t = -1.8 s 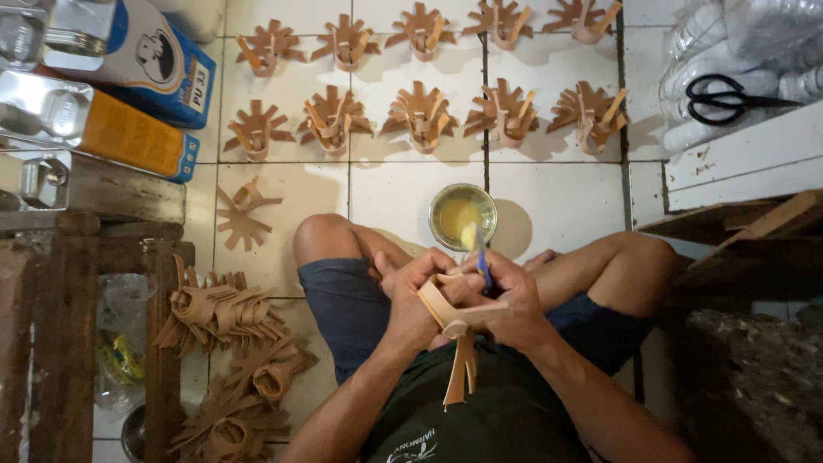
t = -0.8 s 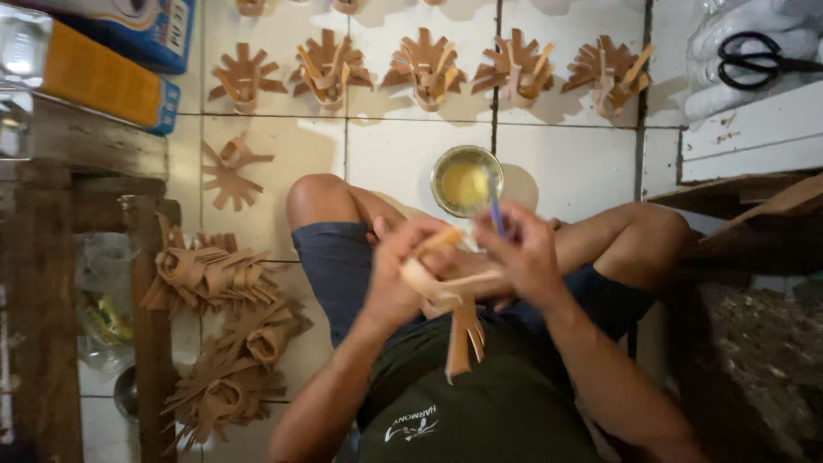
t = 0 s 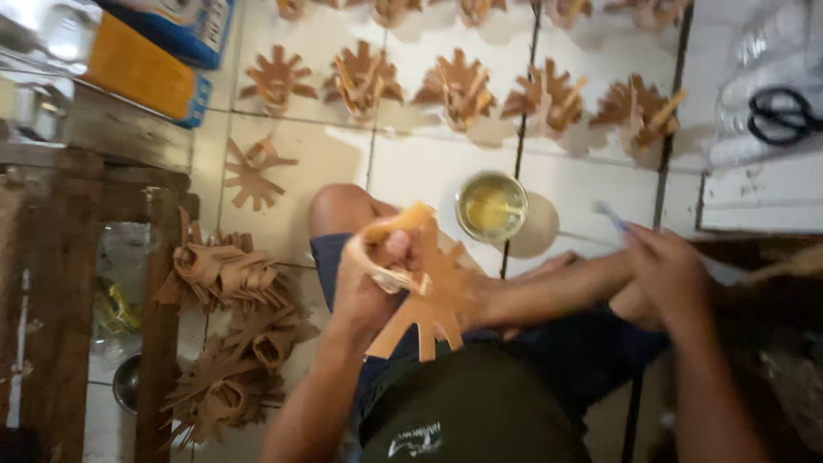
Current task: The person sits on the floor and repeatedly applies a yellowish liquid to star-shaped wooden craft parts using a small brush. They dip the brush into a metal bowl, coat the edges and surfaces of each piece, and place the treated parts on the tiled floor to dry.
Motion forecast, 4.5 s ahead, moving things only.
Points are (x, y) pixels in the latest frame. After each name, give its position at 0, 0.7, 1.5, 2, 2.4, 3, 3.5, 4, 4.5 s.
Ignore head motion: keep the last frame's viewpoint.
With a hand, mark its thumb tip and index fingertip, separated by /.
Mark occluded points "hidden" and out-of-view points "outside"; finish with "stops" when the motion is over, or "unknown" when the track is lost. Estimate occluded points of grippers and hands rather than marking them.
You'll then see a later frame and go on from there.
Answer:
tan star-shaped craft piece with looped straps: (419, 280) (466, 297) (475, 295) (473, 311) (471, 318) (475, 304) (467, 304) (463, 297) (486, 296)
blue-handled toothbrush: (622, 228) (553, 256) (571, 257) (554, 261) (569, 232) (570, 274) (561, 284) (586, 248) (572, 253)
left hand: (400, 235)/(413, 236) (478, 248)/(489, 238) (472, 305)/(491, 264) (469, 302)/(490, 275) (470, 322)/(493, 281) (476, 311)/(500, 280) (458, 290)/(491, 288) (462, 288)/(482, 283) (450, 272)/(476, 264)
right hand: (625, 233)/(625, 221) (568, 265)/(563, 244) (591, 273)/(587, 251) (569, 276)/(566, 257) (587, 255)/(584, 235) (591, 283)/(587, 266) (586, 297)/(581, 280) (578, 268)/(570, 250) (539, 268)/(538, 269)

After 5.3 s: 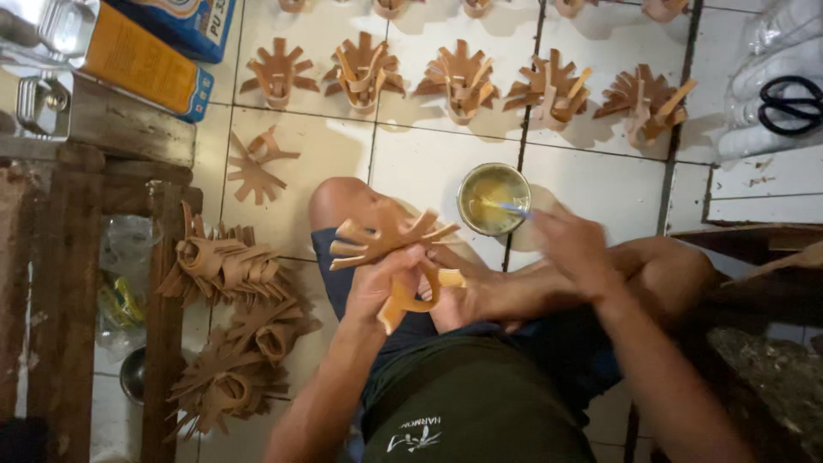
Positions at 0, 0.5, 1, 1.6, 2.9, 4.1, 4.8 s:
tan star-shaped craft piece with looped straps: (401, 257) (453, 270) (447, 279) (442, 261) (447, 250) (445, 238) (416, 235)
blue-handled toothbrush: (519, 211) (592, 250) (553, 249) (567, 259) (572, 259) (562, 236) (540, 267)
left hand: (414, 250)/(420, 222) (480, 289)/(485, 237) (477, 296)/(483, 243) (466, 262)/(475, 241) (459, 240)/(464, 204) (459, 228)/(482, 239) (468, 258)/(456, 244)
right hand: (545, 228)/(531, 215) (612, 273)/(610, 253) (572, 265)/(558, 245) (584, 275)/(583, 253) (588, 267)/(587, 245) (584, 256)/(579, 238) (554, 277)/(553, 261)

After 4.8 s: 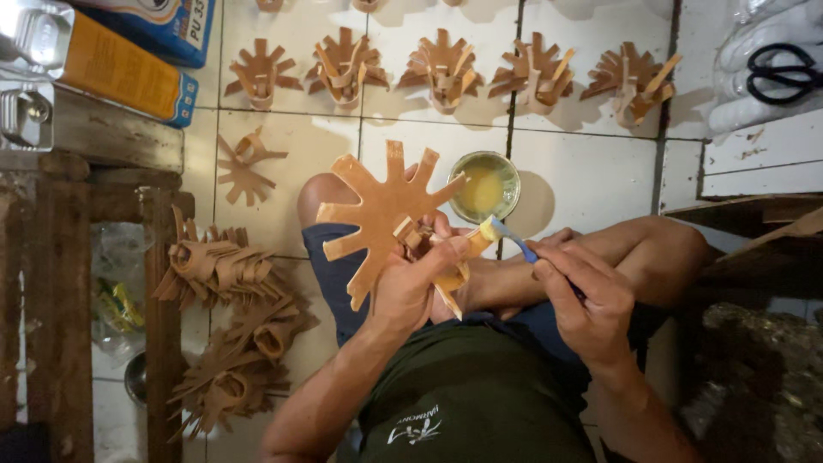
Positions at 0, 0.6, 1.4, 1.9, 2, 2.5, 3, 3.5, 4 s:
tan star-shaped craft piece with looped straps: (404, 226) (406, 226) (467, 200) (528, 201) (530, 196) (455, 121) (252, 58) (251, 69) (251, 69)
blue-handled toothbrush: (527, 251) (554, 262) (500, 267) (568, 245) (571, 237) (501, 156) (245, 29) (335, 86) (520, 176)
left hand: (455, 246)/(443, 233) (456, 243)/(447, 230) (474, 201)/(493, 200) (465, 239)/(466, 217) (450, 243)/(449, 232) (468, 236)/(461, 232) (493, 227)/(478, 233) (509, 233)/(500, 233) (319, 278)/(307, 266)
right hand: (542, 260)/(540, 244) (573, 267)/(567, 258) (499, 271)/(497, 243) (542, 237)/(541, 231) (545, 233)/(544, 229) (475, 157)/(479, 148) (219, 34)/(228, 31) (314, 96)/(321, 99) (503, 189)/(497, 191)

